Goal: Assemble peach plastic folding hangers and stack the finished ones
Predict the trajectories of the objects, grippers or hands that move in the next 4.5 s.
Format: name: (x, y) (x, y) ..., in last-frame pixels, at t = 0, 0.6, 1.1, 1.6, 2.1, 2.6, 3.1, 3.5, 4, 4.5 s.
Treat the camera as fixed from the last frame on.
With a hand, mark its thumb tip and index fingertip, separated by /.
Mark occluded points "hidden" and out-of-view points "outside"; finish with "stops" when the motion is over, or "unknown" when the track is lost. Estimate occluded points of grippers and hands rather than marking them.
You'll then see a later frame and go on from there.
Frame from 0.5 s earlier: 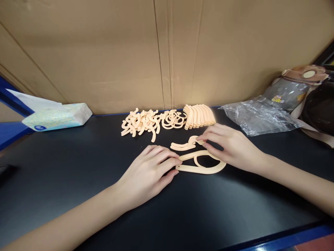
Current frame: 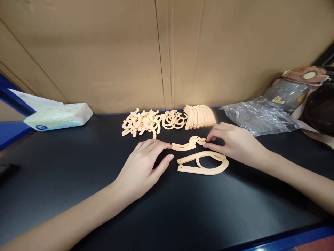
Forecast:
peach folding hanger body: (204, 163) (204, 163) (204, 163) (204, 163) (199, 163) (202, 159) (202, 173) (202, 169) (202, 169) (201, 164)
peach S-shaped hanger clip: (188, 147) (189, 148) (189, 158) (189, 174) (173, 158) (173, 158) (173, 159) (170, 172) (169, 167) (168, 167)
left hand: (172, 157)/(173, 150) (171, 154)/(174, 151) (171, 149)/(172, 153) (187, 182)/(184, 177) (175, 161)/(173, 167) (175, 160)/(174, 165) (175, 161)/(174, 165) (181, 177)/(174, 172) (176, 168)/(168, 172) (177, 165)/(172, 168)
right hand: (205, 143)/(211, 143) (205, 143)/(208, 146) (207, 150)/(209, 155) (203, 173)/(213, 181) (193, 176)/(198, 168) (197, 172)/(194, 165) (196, 189)/(202, 189) (195, 194)/(200, 191) (197, 192)/(198, 187) (196, 185)/(190, 179)

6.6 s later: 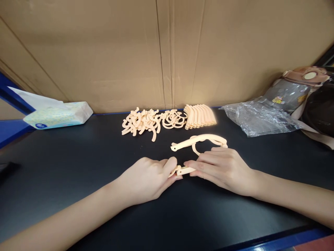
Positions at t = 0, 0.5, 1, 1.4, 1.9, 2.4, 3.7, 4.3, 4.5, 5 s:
peach folding hanger body: (201, 151) (198, 153) (198, 153) (198, 154) (198, 155) (197, 153) (200, 163) (206, 159) (207, 162) (202, 164)
peach S-shaped hanger clip: (174, 172) (176, 173) (177, 176) (176, 177) (175, 178) (174, 180) (134, 175) (187, 172) (189, 185) (182, 181)
left hand: (181, 174)/(168, 178) (178, 175)/(165, 178) (180, 177)/(167, 178) (181, 179)/(167, 179) (180, 179)/(166, 180) (181, 180)/(167, 182) (179, 184)/(172, 184) (178, 171)/(183, 158) (182, 175)/(184, 158) (181, 191)/(183, 182)
right hand: (193, 172)/(187, 164) (194, 175)/(187, 168) (195, 176)/(188, 171) (196, 175)/(187, 171) (196, 177)/(186, 172) (195, 176)/(186, 169) (203, 149)/(207, 151) (210, 139)/(213, 140) (210, 141)/(212, 141) (208, 146)/(209, 146)

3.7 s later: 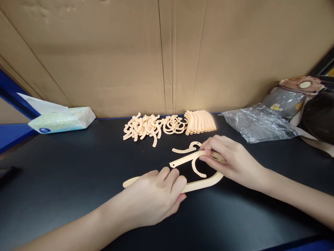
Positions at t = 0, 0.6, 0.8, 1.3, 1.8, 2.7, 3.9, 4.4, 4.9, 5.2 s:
peach folding hanger body: (200, 169) (206, 165) (208, 169) (203, 170) (194, 175) (177, 196) (166, 174) (166, 168) (167, 163) (167, 163)
peach S-shaped hanger clip: (136, 181) (188, 178) (190, 192) (183, 188) (183, 170) (168, 174) (169, 153) hidden hidden hidden
peach S-shaped hanger clip: (189, 149) (189, 149) (189, 149) (189, 149) (189, 149) (189, 149) (210, 160) (203, 157) (202, 154) (201, 156)
left hand: (180, 191)/(173, 190) (179, 177)/(184, 164) (183, 182)/(185, 165) (182, 199)/(184, 188) (177, 174)/(181, 170) (164, 179)/(175, 166) (163, 159)/(169, 159) (179, 187)/(178, 185) (178, 175)/(172, 180) (178, 177)/(171, 184)
right hand: (204, 156)/(208, 158) (210, 145)/(213, 146) (211, 147)/(212, 147) (208, 153)/(210, 152) (202, 167)/(204, 169) (195, 186)/(190, 178) (207, 152)/(206, 154) (207, 159)/(200, 161) (201, 157)/(202, 160) (201, 159)/(202, 162)

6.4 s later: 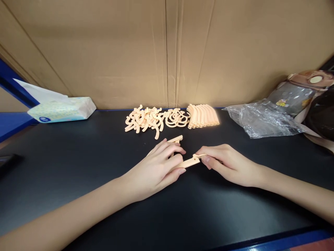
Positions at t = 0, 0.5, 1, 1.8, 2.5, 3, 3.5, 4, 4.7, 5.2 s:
peach folding hanger body: (171, 155) (174, 156) (175, 157) (176, 158) (172, 162) (171, 161) (175, 164) stops
peach S-shaped hanger clip: (202, 155) (205, 157) (202, 161) (202, 160) (203, 158) (193, 158) (190, 175) (189, 165) stops
left hand: (182, 169)/(181, 172) (182, 170)/(182, 173) (184, 172)/(181, 176) (184, 173)/(182, 177) (171, 160)/(179, 156) (172, 154)/(175, 150) (178, 161)/(180, 157) (181, 167)/(182, 159) (182, 168)/(183, 163) (180, 167)/(186, 163)
right hand: (202, 158)/(199, 165) (199, 165)/(202, 171) (200, 166)/(203, 169) (200, 167)/(204, 164) (208, 172)/(203, 174) (202, 177)/(198, 172) (204, 183)/(193, 185) (204, 168)/(191, 172) (201, 166)/(190, 170) (201, 166)/(189, 171)

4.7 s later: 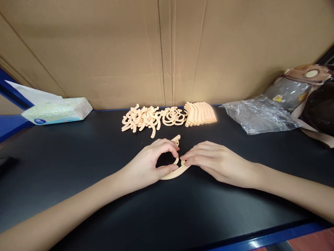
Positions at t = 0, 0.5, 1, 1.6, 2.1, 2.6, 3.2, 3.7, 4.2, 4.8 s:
peach folding hanger body: (171, 162) (172, 161) (171, 163) (188, 168) (189, 164) (184, 163) (133, 149) (137, 146) (136, 147) (135, 144)
peach S-shaped hanger clip: (176, 144) (177, 144) (177, 146) (191, 152) (183, 151) (154, 148) (122, 144) (126, 141) stops
peach S-shaped hanger clip: (183, 162) (182, 162) (182, 159) (179, 157) (176, 159) (171, 167) (119, 155) (123, 151) (121, 152) (121, 149)
left hand: (177, 166)/(178, 161) (175, 165)/(181, 161) (168, 159)/(180, 160) (170, 160)/(181, 153) (175, 171)/(184, 150) (183, 180)/(185, 150) (131, 159)/(136, 139) (134, 155)/(138, 133) (133, 155)/(137, 134) (133, 154)/(140, 133)
right hand: (196, 163)/(186, 167) (197, 163)/(184, 169) (198, 159)/(185, 165) (202, 150)/(195, 152) (195, 161)/(189, 155) (194, 173)/(183, 155) (196, 161)/(189, 153) stops

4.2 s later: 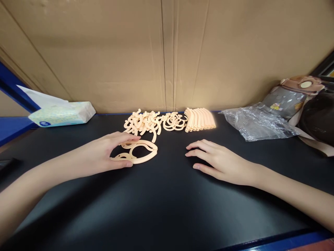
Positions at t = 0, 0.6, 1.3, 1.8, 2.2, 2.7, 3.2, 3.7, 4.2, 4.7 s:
pair of curved peach hanger arms: (210, 119) (210, 119) (210, 119) (210, 119) (209, 117) (210, 114) (200, 137) (192, 160) (190, 161) (190, 167)
left hand: (135, 160)/(139, 139) (135, 158)/(142, 138) (158, 161)/(165, 151) (186, 172)/(193, 166) (184, 172)/(193, 166) (184, 172)/(194, 165) (178, 155)/(182, 138) (182, 162)/(182, 160) (180, 162)/(180, 162) (179, 171)/(178, 167)
right hand: (196, 167)/(187, 158) (196, 166)/(186, 159) (196, 166)/(187, 159) (210, 111)/(214, 111) (205, 114)/(210, 113) (206, 113)/(211, 108) (199, 137)/(197, 133) (195, 162)/(190, 162) (194, 163)/(190, 161) (194, 173)/(194, 168)

